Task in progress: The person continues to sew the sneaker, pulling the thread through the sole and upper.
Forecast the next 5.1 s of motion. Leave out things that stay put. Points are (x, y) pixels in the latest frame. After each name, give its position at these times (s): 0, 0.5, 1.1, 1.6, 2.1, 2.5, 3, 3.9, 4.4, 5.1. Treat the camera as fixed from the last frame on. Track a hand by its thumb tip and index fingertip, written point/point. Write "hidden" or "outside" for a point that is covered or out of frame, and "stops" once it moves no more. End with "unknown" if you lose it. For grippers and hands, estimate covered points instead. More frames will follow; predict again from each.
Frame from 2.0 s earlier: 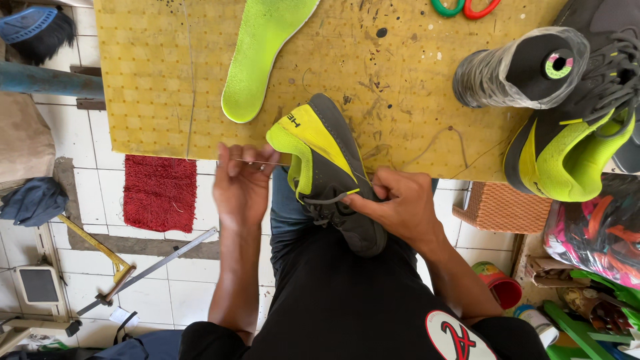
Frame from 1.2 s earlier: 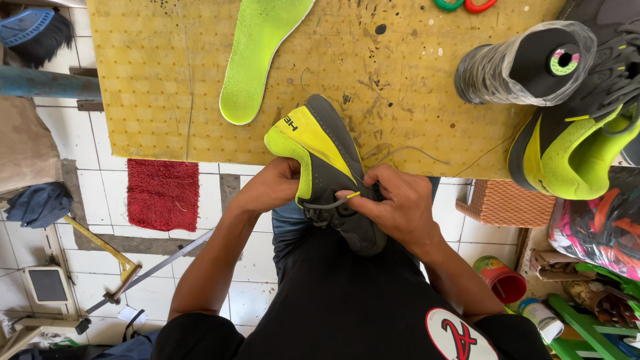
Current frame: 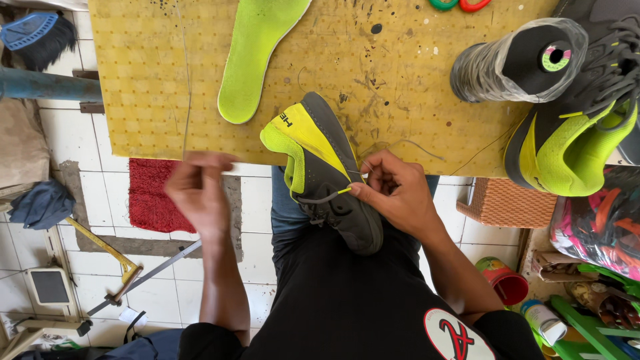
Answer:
wooden-handled stitching awl: (386, 183) (439, 153) (393, 203) (381, 196) (377, 193) (369, 190) (381, 171) (355, 181) (372, 176) (369, 177)
grey sewing thread: (402, 142) (395, 147) (395, 146) (381, 148) (381, 148) (381, 148) (381, 148) (381, 148) (359, 126) (356, 130)
left hand: (223, 157)/(228, 165) (325, 181)/(335, 166) (335, 198)/(330, 162) (328, 206)/(326, 166) (331, 204)/(328, 164) (337, 202)/(326, 157) (342, 195)/(318, 154) (345, 195)/(324, 158) (281, 172)/(296, 172) (294, 181)/(296, 180)
right hand: (352, 191)/(363, 179) (427, 127)/(437, 121) (369, 198)/(355, 186) (365, 193)/(345, 188) (362, 191)/(343, 189) (355, 189)/(345, 191) (362, 183)/(344, 181) (351, 186)/(359, 190) (363, 184)/(367, 187) (358, 185)/(364, 188)

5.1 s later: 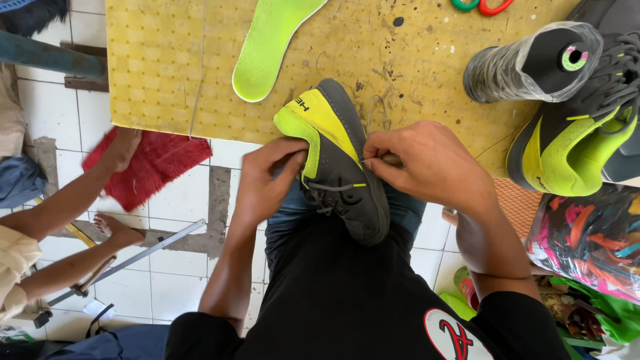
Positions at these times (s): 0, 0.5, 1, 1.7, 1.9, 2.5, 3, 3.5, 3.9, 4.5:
grey and yellow sneaker: (335, 162) (337, 163) (336, 164) (337, 164) (334, 163) (339, 158) (340, 149) stops
wooden-handled stitching awl: (386, 159) (382, 160) (379, 162) (374, 166) (381, 164) (401, 163) (408, 159) (403, 149) (409, 161) (391, 165)
grey sewing thread: (378, 110) (376, 109) (380, 114) (388, 130) (390, 133) (398, 132) (386, 127) (389, 117) (393, 154) (450, 114)
left hand: (307, 160)/(309, 159) (324, 168)/(329, 165) (323, 162)/(326, 137) (325, 176)/(335, 176) (329, 174)/(339, 175) (338, 148)/(335, 167) (333, 122)/(348, 136) (334, 140)/(327, 164) (328, 143)/(320, 164) (322, 141)/(330, 162)
right hand: (375, 166)/(379, 171) (378, 166)/(383, 171) (375, 167)/(382, 172) (371, 169)/(390, 175) (384, 162)/(406, 165) (391, 159)/(385, 166) (385, 158)/(379, 157) (385, 143)/(363, 141) (438, 150)/(418, 164) (352, 182)/(377, 150)

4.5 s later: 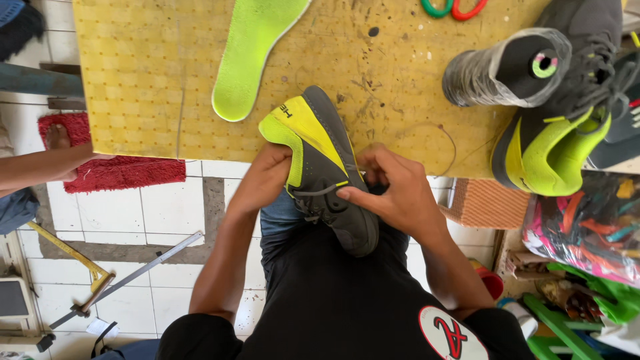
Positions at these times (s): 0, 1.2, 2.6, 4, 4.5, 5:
wooden-handled stitching awl: (376, 180) (369, 180) (417, 136) (391, 190) (383, 186) (390, 180)
grey sewing thread: (430, 128) (382, 144) (363, 131) stops
left hand: (307, 158)/(316, 178) (311, 182)/(321, 177) (324, 178)/(328, 162) (341, 198)/(336, 158) (340, 197)/(335, 157) (335, 193)/(319, 164)
right hand: (338, 198)/(361, 166) (342, 195)/(380, 205) (402, 123)/(411, 114) (371, 189)/(356, 186) (365, 188)/(354, 193) (373, 187)/(353, 185)

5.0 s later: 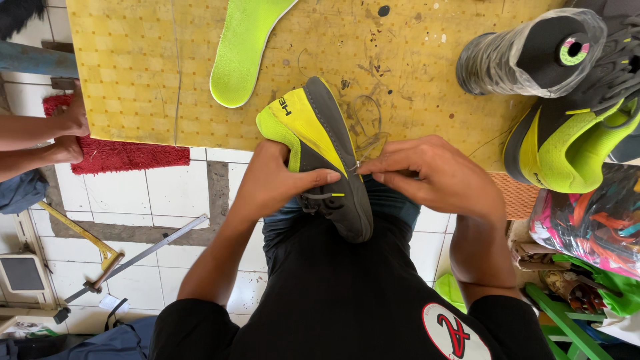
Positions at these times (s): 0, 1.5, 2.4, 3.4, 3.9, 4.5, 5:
wooden-handled stitching awl: (394, 173) (375, 180) (383, 176) (384, 179) (371, 178) (375, 178) (378, 178)
left hand: (335, 185)/(320, 153) (346, 194)/(336, 153) (341, 187)/(336, 158) (343, 182)/(336, 165) (344, 183)/(337, 161) (339, 186)/(340, 161) (315, 187)/(325, 176)
right hand: (376, 179)/(354, 177) (361, 181)/(364, 186) (367, 180)/(361, 182) (369, 184)/(362, 183) (367, 186)/(370, 186) (362, 182)/(375, 184) (370, 183)/(374, 185)

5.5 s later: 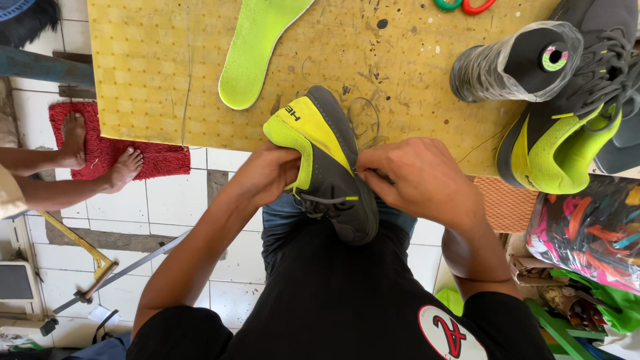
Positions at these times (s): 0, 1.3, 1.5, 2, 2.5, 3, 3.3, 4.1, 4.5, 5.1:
wooden-handled stitching awl: (374, 172) (399, 169) (391, 194) (404, 173) (437, 193) (474, 216) (497, 229) hidden hidden hidden
grey sewing thread: (365, 120) (369, 129) (368, 129) (370, 129) (369, 128) (372, 130) (390, 167) (411, 148) stops
left hand: (303, 160)/(313, 149) (321, 176)/(331, 163) (323, 178)/(333, 166) (321, 178)/(332, 169) (318, 173)/(327, 167) (318, 174)/(328, 171) (320, 175)/(329, 174) (322, 186)/(329, 189) (310, 179)/(315, 185) (314, 178)/(316, 188)
right hand: (368, 177)/(365, 182) (402, 176)/(391, 176) (384, 182)/(381, 189) (386, 178)/(376, 175) (372, 167)/(362, 164) (373, 177)/(374, 182) (589, 204)/(612, 150) (348, 199)/(388, 207) (349, 196)/(359, 169) (348, 190)/(371, 178)

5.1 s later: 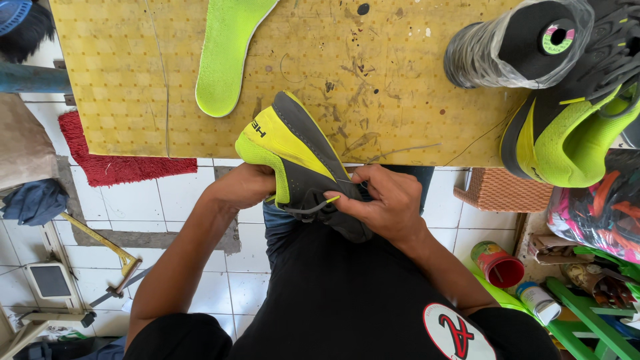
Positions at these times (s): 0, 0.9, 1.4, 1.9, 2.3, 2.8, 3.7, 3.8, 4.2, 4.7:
grey and yellow sneaker: (302, 168) (300, 107) (308, 82) (313, 79) (311, 51) (315, 54) (297, 66) (287, 61) (282, 57) (289, 67)
wooden-handled stitching awl: hidden (363, 117) (360, 96) (356, 75) (354, 58) (366, 97) (349, 111) (341, 108) hidden hidden
grey sewing thread: (402, 149) (385, 181) (382, 158) (377, 152) (365, 161) (361, 157) (358, 174) (355, 176) (354, 177) (365, 180)
left hand: (297, 186)/(300, 196) (293, 101)/(314, 96) (298, 40)/(308, 31) (305, 34)/(313, 24) outside (260, 2)/(265, 22) (244, 2)/(244, 23) outside/(240, 19) outside/(212, 24) outside/(214, 23)
right hand: (331, 198)/(354, 184) (336, 149)/(363, 60) (341, 72)/(354, 17) (341, 56)/(350, 16) (332, 101)/outside (355, 143)/(386, 28) (337, 150)/(361, 40) (333, 149)/(352, 35) (329, 138)/(338, 12) (331, 120)/(329, 15)

